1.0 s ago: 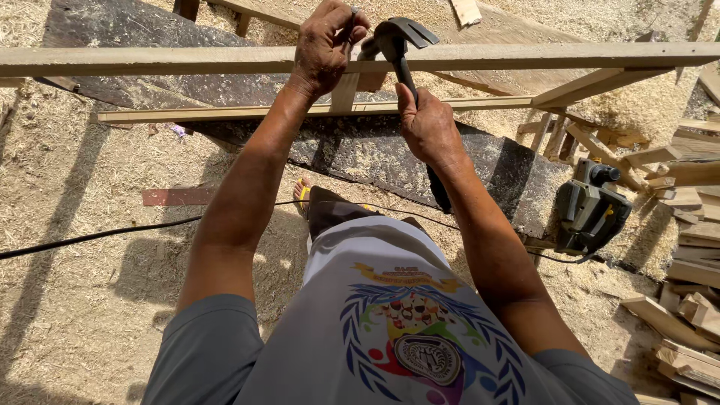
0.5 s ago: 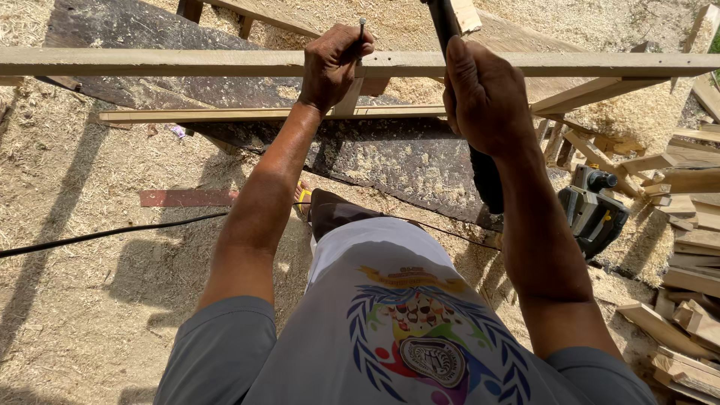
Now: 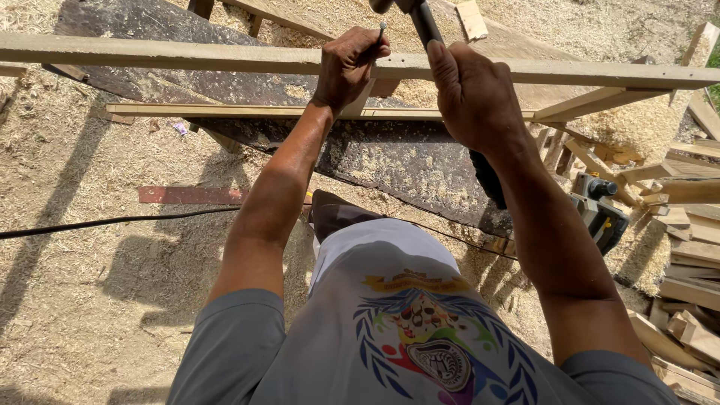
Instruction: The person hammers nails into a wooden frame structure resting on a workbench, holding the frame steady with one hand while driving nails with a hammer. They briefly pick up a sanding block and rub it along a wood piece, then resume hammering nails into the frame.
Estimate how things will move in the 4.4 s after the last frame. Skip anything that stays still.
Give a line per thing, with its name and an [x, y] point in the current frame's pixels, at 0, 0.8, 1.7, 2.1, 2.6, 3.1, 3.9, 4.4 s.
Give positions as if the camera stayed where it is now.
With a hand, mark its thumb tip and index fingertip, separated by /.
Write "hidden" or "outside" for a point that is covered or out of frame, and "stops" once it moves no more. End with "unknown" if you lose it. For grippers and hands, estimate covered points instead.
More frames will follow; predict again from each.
black-handled claw hammer: [453, 85] [509, 66] [630, 43] [683, 102] [671, 88] [482, 94] [424, 176] [424, 175]
left hand: [387, 46]/[387, 43] [392, 37]/[395, 32] [388, 38]/[390, 34] [387, 39]/[389, 36] [387, 35]/[388, 31] [388, 29]/[379, 37] [386, 25]/[381, 41] [386, 29]/[384, 26]
right hand: [437, 43]/[441, 79] [501, 22]/[495, 67] outside/[544, 33] [688, 2]/[628, 51] outside/[615, 47] [458, 76]/[466, 103] [397, 134]/[415, 120] [392, 64]/[412, 65]

